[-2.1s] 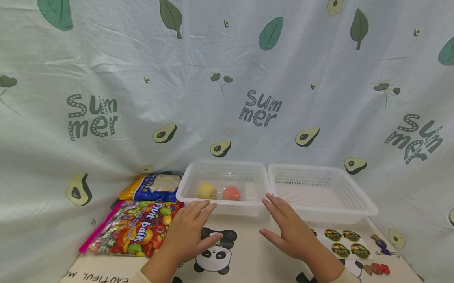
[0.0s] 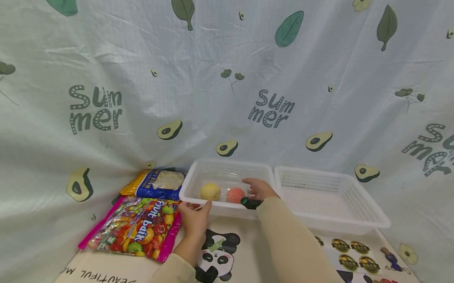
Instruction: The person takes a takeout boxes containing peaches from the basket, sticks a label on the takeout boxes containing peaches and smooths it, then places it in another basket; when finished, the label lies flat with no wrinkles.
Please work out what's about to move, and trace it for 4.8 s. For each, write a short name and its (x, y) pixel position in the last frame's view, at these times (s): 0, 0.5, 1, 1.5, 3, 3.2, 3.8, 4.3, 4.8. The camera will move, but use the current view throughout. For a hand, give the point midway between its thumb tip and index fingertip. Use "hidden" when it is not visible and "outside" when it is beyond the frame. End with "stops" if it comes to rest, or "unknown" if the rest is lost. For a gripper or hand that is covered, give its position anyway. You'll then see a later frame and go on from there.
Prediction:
clear plastic takeout box of peaches: (223, 188) (223, 188) (223, 187) (231, 179) (251, 243) (252, 248) (246, 245) stops
left hand: (196, 200) (195, 200) (197, 200) (195, 200) (195, 200) (194, 200) (194, 200) (205, 212) (219, 236)
right hand: (244, 183) (242, 186) (243, 184) (254, 172) (282, 228) (281, 236) (275, 233) (284, 232) (314, 232)

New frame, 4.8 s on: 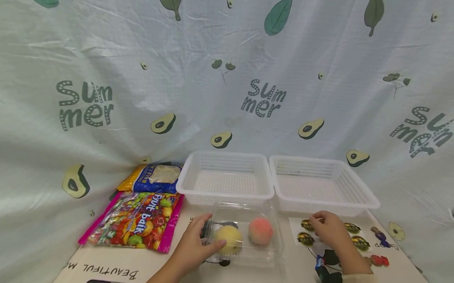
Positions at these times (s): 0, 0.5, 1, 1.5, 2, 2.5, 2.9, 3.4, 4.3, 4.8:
oval black and gold label: (308, 225) (308, 225) (308, 225) (312, 223) (314, 219) (314, 217) (289, 209) (259, 212) (248, 217) (246, 223)
left hand: (216, 225) (218, 232) (218, 233) (217, 234) (217, 233) (217, 229) (226, 217) (247, 217) (234, 221) (231, 225)
right hand: (307, 218) (312, 224) (314, 229) (314, 226) (317, 223) (316, 220) (291, 214) (262, 214) (253, 221) (252, 226)

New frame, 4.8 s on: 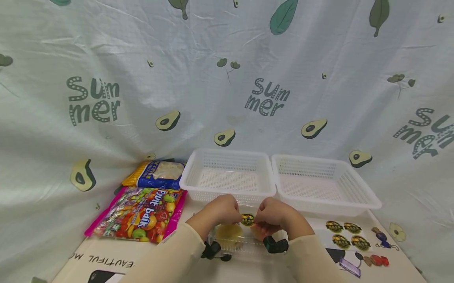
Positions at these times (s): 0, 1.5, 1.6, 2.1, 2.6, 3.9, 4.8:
clear plastic takeout box of peaches: (245, 230) (245, 230) (245, 230) (245, 230) (246, 229) (245, 232) (277, 186)
oval black and gold label: (248, 219) (248, 222) (247, 221) (246, 221) (246, 222) (247, 227) (277, 179)
left hand: (233, 222) (242, 224) (239, 221) (212, 207) (213, 219) (211, 228) (240, 181)
right hand: (253, 223) (271, 205) (280, 203) (325, 198) (344, 206) (339, 200) (339, 199)

